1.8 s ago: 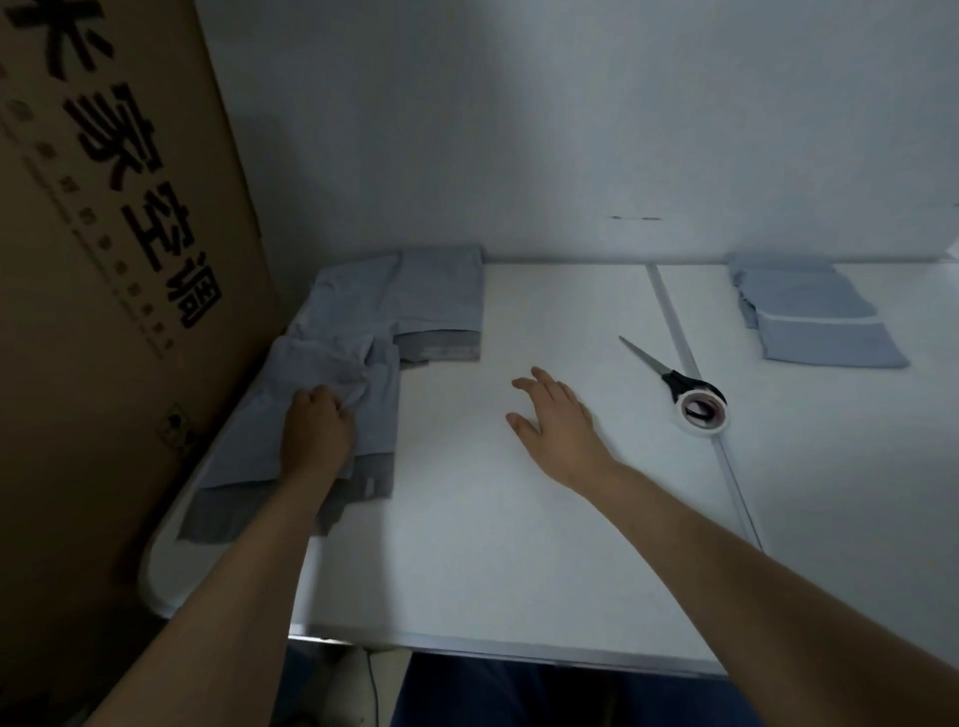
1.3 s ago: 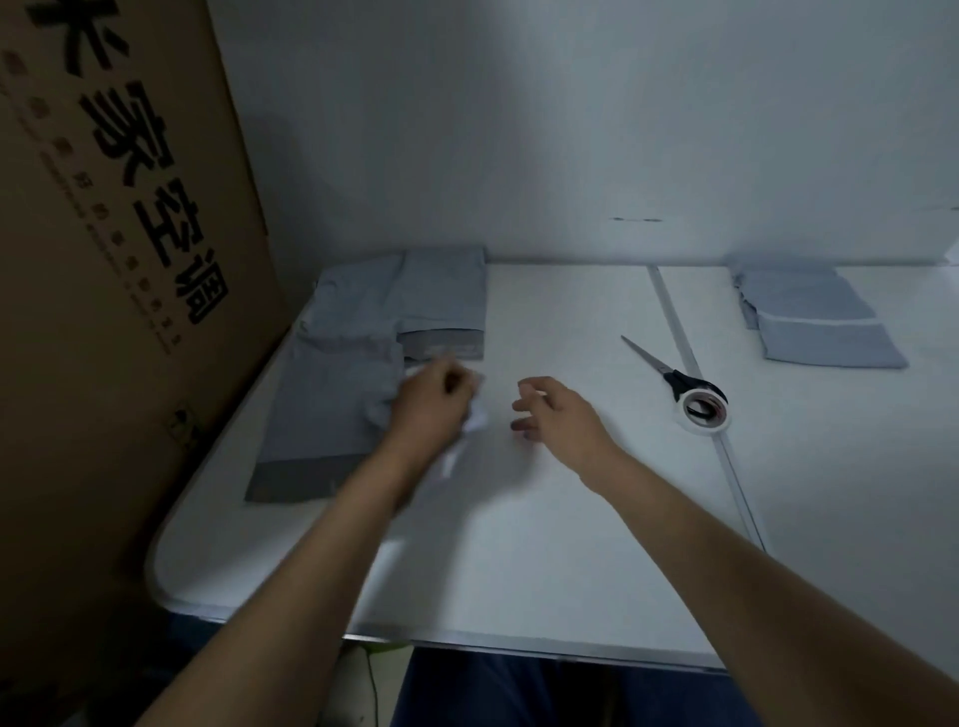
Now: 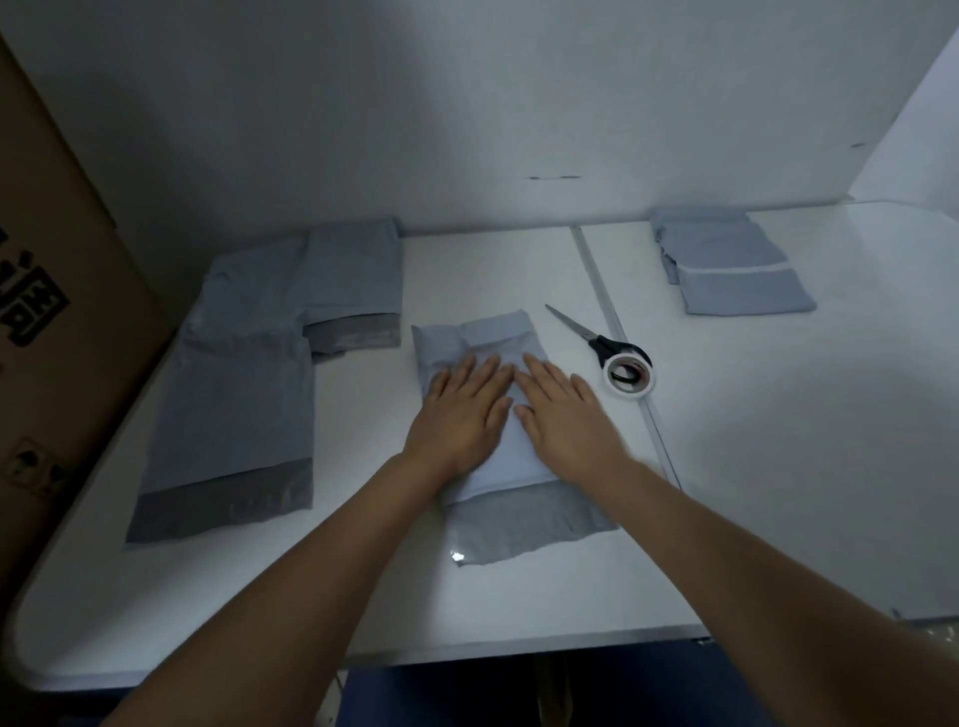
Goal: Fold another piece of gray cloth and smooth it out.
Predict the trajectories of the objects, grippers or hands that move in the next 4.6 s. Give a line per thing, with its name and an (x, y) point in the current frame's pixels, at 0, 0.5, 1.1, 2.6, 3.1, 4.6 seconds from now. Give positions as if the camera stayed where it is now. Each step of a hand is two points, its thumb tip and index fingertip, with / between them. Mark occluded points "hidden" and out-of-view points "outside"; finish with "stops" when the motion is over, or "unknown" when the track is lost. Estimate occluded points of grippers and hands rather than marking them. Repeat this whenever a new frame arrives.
gray cloth-like mailer bag: (502, 432) (506, 436) (497, 402) (489, 409) stops
left hand: (505, 397)/(506, 361) (476, 506)/(486, 465) (433, 434)/(442, 462) (431, 463)/(435, 459) (452, 467)/(466, 442) (462, 470)/(464, 442)
right hand: (519, 403)/(519, 371) (567, 423)/(542, 408) (581, 442)/(564, 431) (571, 434)/(557, 416) (588, 445)/(565, 408) (502, 461)/(493, 423)

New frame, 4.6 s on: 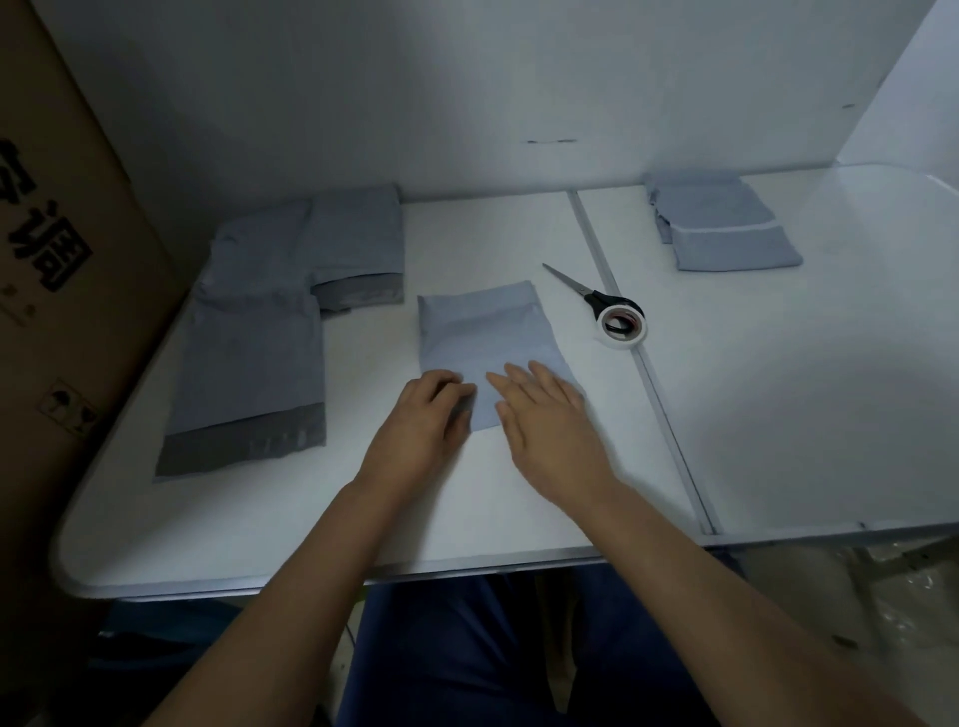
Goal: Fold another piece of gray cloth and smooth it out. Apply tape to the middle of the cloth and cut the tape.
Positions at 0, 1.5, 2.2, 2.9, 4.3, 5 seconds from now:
white tape roll: (620, 324) (621, 322) (498, 311) (453, 279) (479, 339) (478, 344)
left hand: (464, 411)/(466, 386) (455, 377)/(440, 337) (477, 299)/(484, 298) (421, 278)/(421, 284) (410, 347)/(416, 356) (415, 357)/(413, 371)
right hand: (502, 396)/(493, 366) (623, 362)/(621, 331) (502, 319)/(502, 316) (453, 245)/(437, 271) (463, 331)/(489, 337) (459, 338)/(485, 335)

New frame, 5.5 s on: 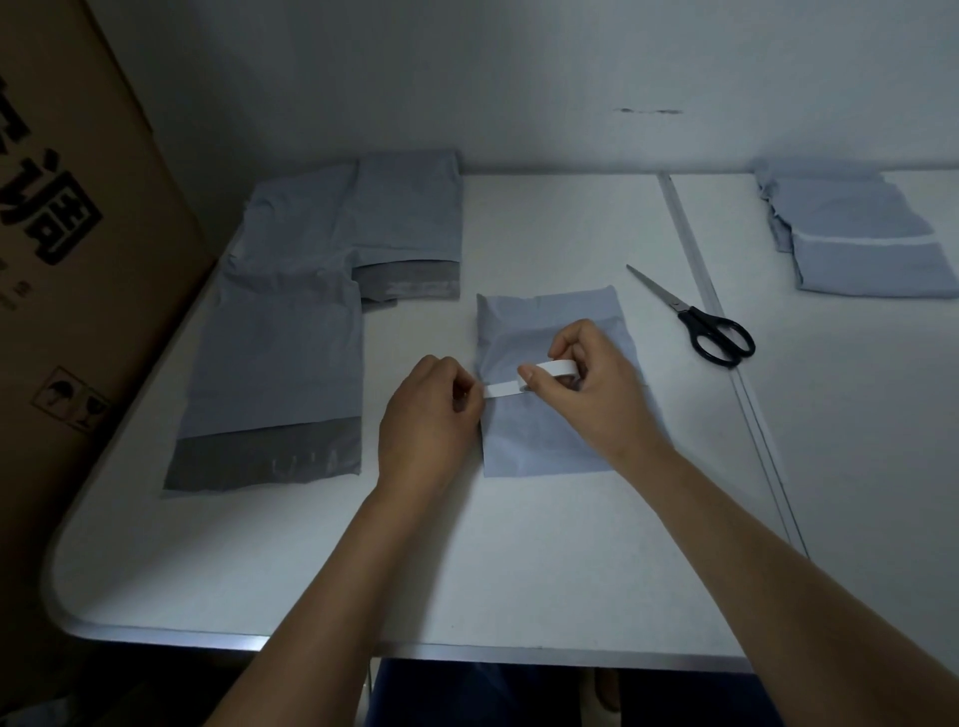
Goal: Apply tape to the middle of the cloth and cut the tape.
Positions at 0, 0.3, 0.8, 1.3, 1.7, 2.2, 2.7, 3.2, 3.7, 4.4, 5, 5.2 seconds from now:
white tape roll: (550, 373) (551, 375) (551, 378) (550, 374) (540, 362) (539, 370) (559, 359) (569, 355) (571, 358) stops
left hand: (472, 379)/(465, 397) (473, 384)/(463, 399) (473, 384)/(459, 387) (468, 378)/(484, 374) (496, 411)/(505, 398) (494, 415)/(495, 413) (489, 424)/(496, 409) (492, 422)/(495, 408) (482, 429)/(497, 405) (513, 414)/(524, 387) (517, 408)/(534, 388) (499, 417)/(519, 386)
right hand: (523, 370)/(557, 362) (521, 372)/(556, 364) (517, 377)/(540, 365) (515, 376)/(533, 364) (505, 371)/(526, 370) (505, 362)/(531, 363) (527, 361)/(549, 358) (543, 359)/(563, 356) (549, 363)/(561, 352) (538, 355)/(566, 361) (543, 353)/(564, 351) (542, 353)/(564, 352)

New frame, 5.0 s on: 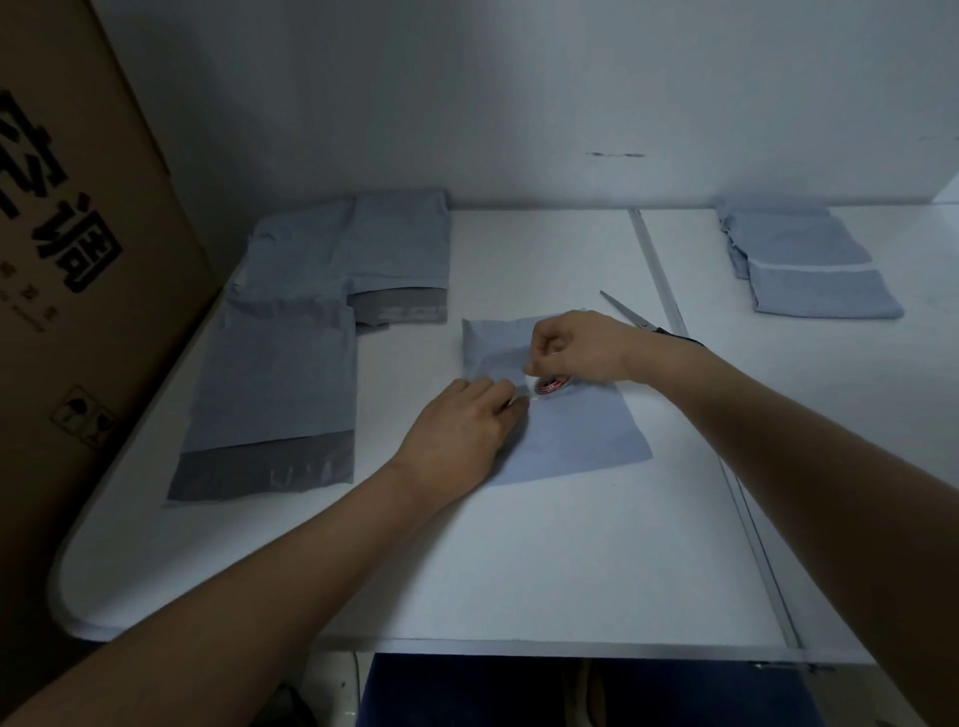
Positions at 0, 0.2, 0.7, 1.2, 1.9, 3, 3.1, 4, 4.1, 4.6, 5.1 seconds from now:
white tape roll: (550, 378) (551, 379) (549, 382) (553, 382) (555, 377) (580, 373) (581, 374) (590, 370) stops
left hand: (499, 422)/(514, 403) (482, 431)/(501, 402) (471, 448)/(455, 444) (519, 417)/(522, 409) (516, 422)/(520, 413) (520, 420)/(521, 410) (521, 420)/(521, 411) (512, 427)/(526, 407) (516, 427)/(535, 406) (523, 422)/(547, 399) (528, 422)/(552, 398)
right hand: (522, 370)/(540, 368) (521, 370)/(541, 369) (521, 374)/(539, 373) (521, 379)/(539, 376) (517, 368)/(540, 367) (547, 368)/(569, 365) (551, 369)/(571, 365) (566, 379)/(580, 373) (563, 379)/(580, 372) (574, 353)/(578, 360) (569, 362)/(585, 348)

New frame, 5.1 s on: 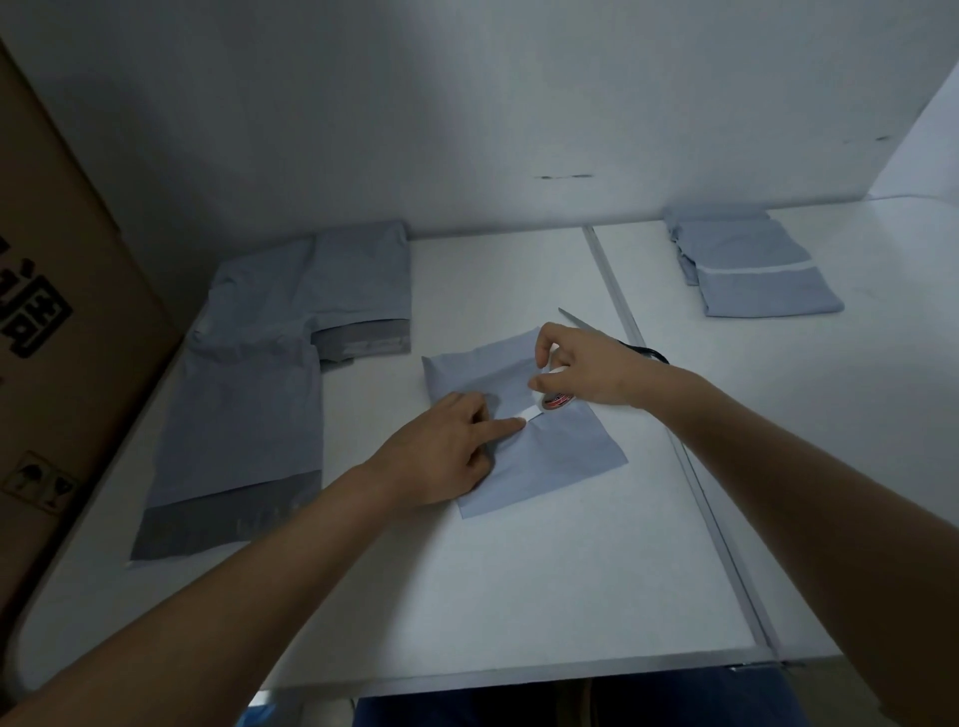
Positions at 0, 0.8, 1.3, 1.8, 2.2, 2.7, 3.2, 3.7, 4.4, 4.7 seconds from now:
white tape roll: (554, 393) (563, 380) (558, 387) (561, 389) (569, 385) (578, 379) (584, 380) (581, 388) (570, 400) (576, 401)
left hand: (493, 445)/(516, 419) (523, 426)/(515, 431) (523, 437)/(531, 418) (522, 437)/(530, 419) (522, 438)/(528, 418) (521, 438)/(527, 419) (526, 443)/(533, 418) (535, 440)/(549, 403) (532, 439)/(528, 436) (531, 442)/(525, 436)
right hand: (528, 382)/(542, 367) (535, 394)/(552, 384) (522, 362)/(540, 365) (524, 373)/(541, 362) (532, 372)/(551, 354) (548, 375)/(565, 357) (547, 377)/(570, 370) (558, 373)/(570, 373) (537, 381)/(557, 383) (539, 388)/(562, 375)

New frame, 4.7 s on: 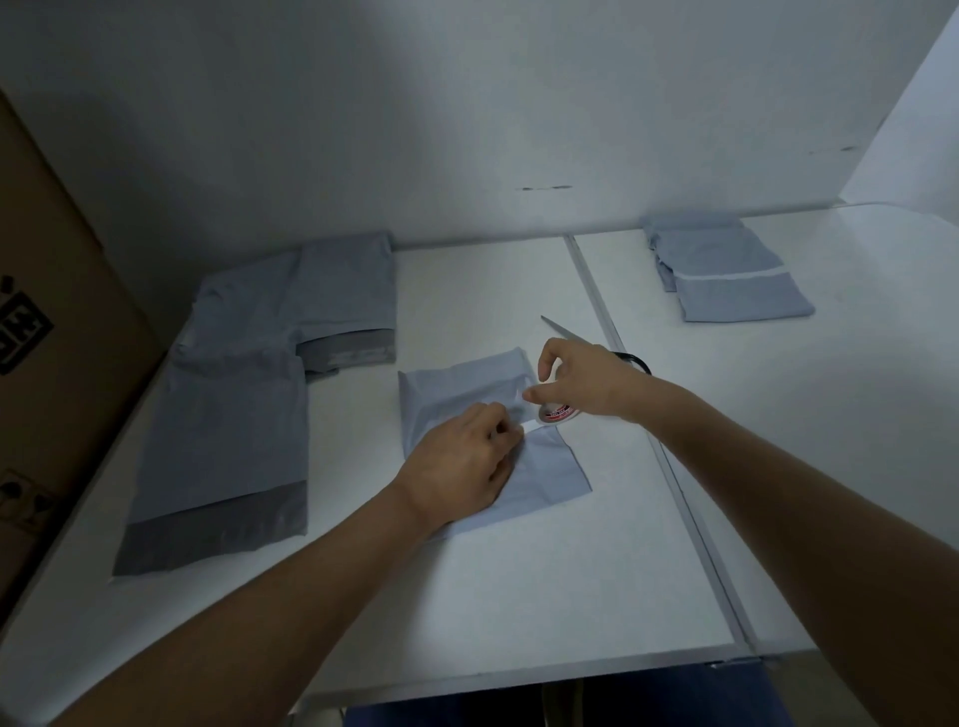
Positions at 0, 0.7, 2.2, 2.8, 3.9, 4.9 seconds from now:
white tape roll: (557, 406) (572, 408) (595, 401) (600, 397) (588, 401) (588, 401)
black-handled scissors: (599, 349) (599, 349) (599, 349) (599, 349) (641, 365) (638, 505)
left hand: (514, 448)/(509, 442) (514, 446)/(511, 437) (517, 458)/(537, 423) (520, 447)/(547, 418) stops
right hand: (521, 394)/(543, 381) (547, 397)/(560, 380) (559, 390)/(577, 377) (558, 373)/(568, 389) (634, 366)/(645, 360) (594, 487)/(614, 515)

